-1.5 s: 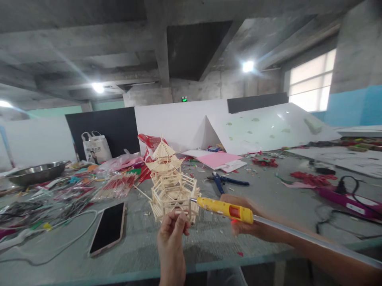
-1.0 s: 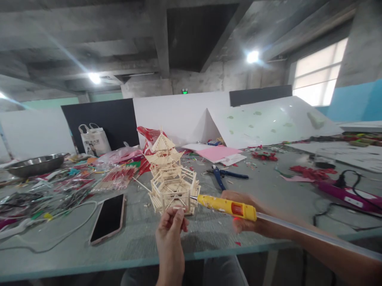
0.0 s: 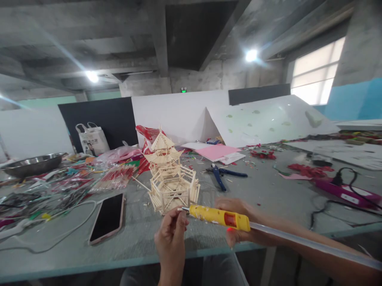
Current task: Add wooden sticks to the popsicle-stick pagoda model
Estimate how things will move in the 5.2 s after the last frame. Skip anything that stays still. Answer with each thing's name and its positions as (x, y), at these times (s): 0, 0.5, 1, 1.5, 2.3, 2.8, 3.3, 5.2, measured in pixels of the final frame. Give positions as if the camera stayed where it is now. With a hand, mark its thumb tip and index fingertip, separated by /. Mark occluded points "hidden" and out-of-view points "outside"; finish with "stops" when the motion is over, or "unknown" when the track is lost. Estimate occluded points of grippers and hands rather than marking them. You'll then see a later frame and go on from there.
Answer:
short thin wooden stick: (181, 210) (181, 210) (180, 210) (180, 211) (178, 210) (177, 209) (177, 210) (173, 210)
left hand: (184, 213)/(183, 210) (183, 212)/(182, 211) (183, 213)/(183, 212) (182, 213)/(181, 210) (181, 212)/(180, 211) (179, 212)/(179, 210) (179, 212)/(180, 211) (175, 214)/(174, 212)
right hand: (228, 248)/(227, 225) (224, 244)/(226, 225) (224, 246)/(226, 226) (223, 246)/(225, 226) (224, 248)/(229, 227) (220, 241)/(228, 227) (224, 245)/(229, 227) (222, 240)/(232, 228)

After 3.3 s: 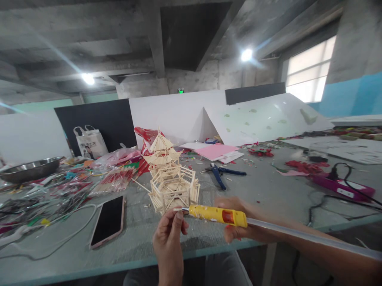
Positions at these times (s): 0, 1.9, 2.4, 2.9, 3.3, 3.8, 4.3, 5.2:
yellow hot glue gun: (222, 215) (223, 215) (243, 189) (253, 175) (256, 174) stops
short thin wooden stick: (178, 210) (174, 211) (171, 211) (178, 203) (179, 201) stops
left hand: (180, 212)/(181, 211) (176, 214)/(175, 212) (177, 213)/(173, 212) (180, 203)/(178, 203) stops

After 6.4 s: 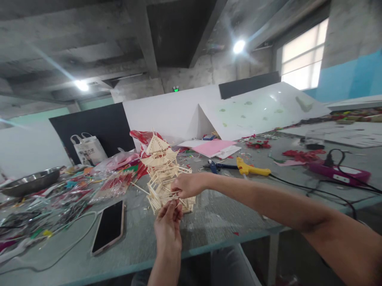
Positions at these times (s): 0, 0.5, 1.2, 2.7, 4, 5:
left hand: (176, 201)/(173, 200) (177, 202)/(173, 201) (177, 202)/(173, 201) (177, 211)/(177, 204) (175, 205)/(175, 201) (81, 199)/(78, 203)
right hand: (181, 195)/(182, 198) (181, 196)/(182, 198) (181, 197)/(182, 199) (177, 133)/(173, 134) (170, 168)/(170, 169) (172, 164)/(173, 166)

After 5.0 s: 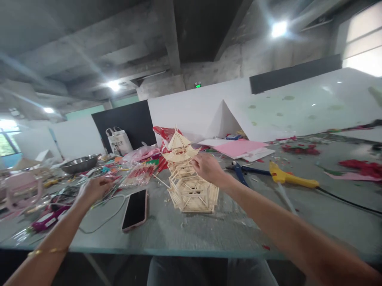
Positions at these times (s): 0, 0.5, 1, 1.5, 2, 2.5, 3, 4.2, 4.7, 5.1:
short thin wooden stick: hidden hidden hidden (179, 193) (192, 188) (194, 190) stops
left hand: (115, 184)/(113, 186) (131, 192)/(129, 192) unknown
right hand: (195, 162)/(195, 165) (196, 164)/(195, 167) (197, 162)/(196, 164) (199, 177)/(193, 178) (202, 194)/(196, 187) (201, 198)/(200, 196) (200, 198)/(201, 193) (200, 196)/(199, 195) stops

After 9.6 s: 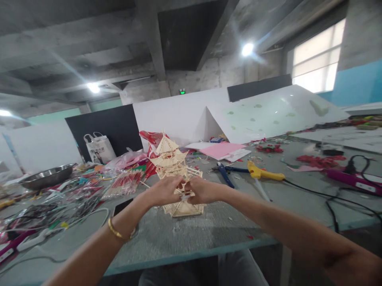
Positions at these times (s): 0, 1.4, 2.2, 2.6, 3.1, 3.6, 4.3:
left hand: (179, 197)/(186, 187) (177, 197)/(179, 200) stops
right hand: (191, 201)/(189, 199) (189, 197)/(188, 198) (188, 198)/(188, 199) (193, 199)/(186, 192) (192, 199)/(183, 190) (192, 200)/(182, 192) (192, 199)/(182, 194)

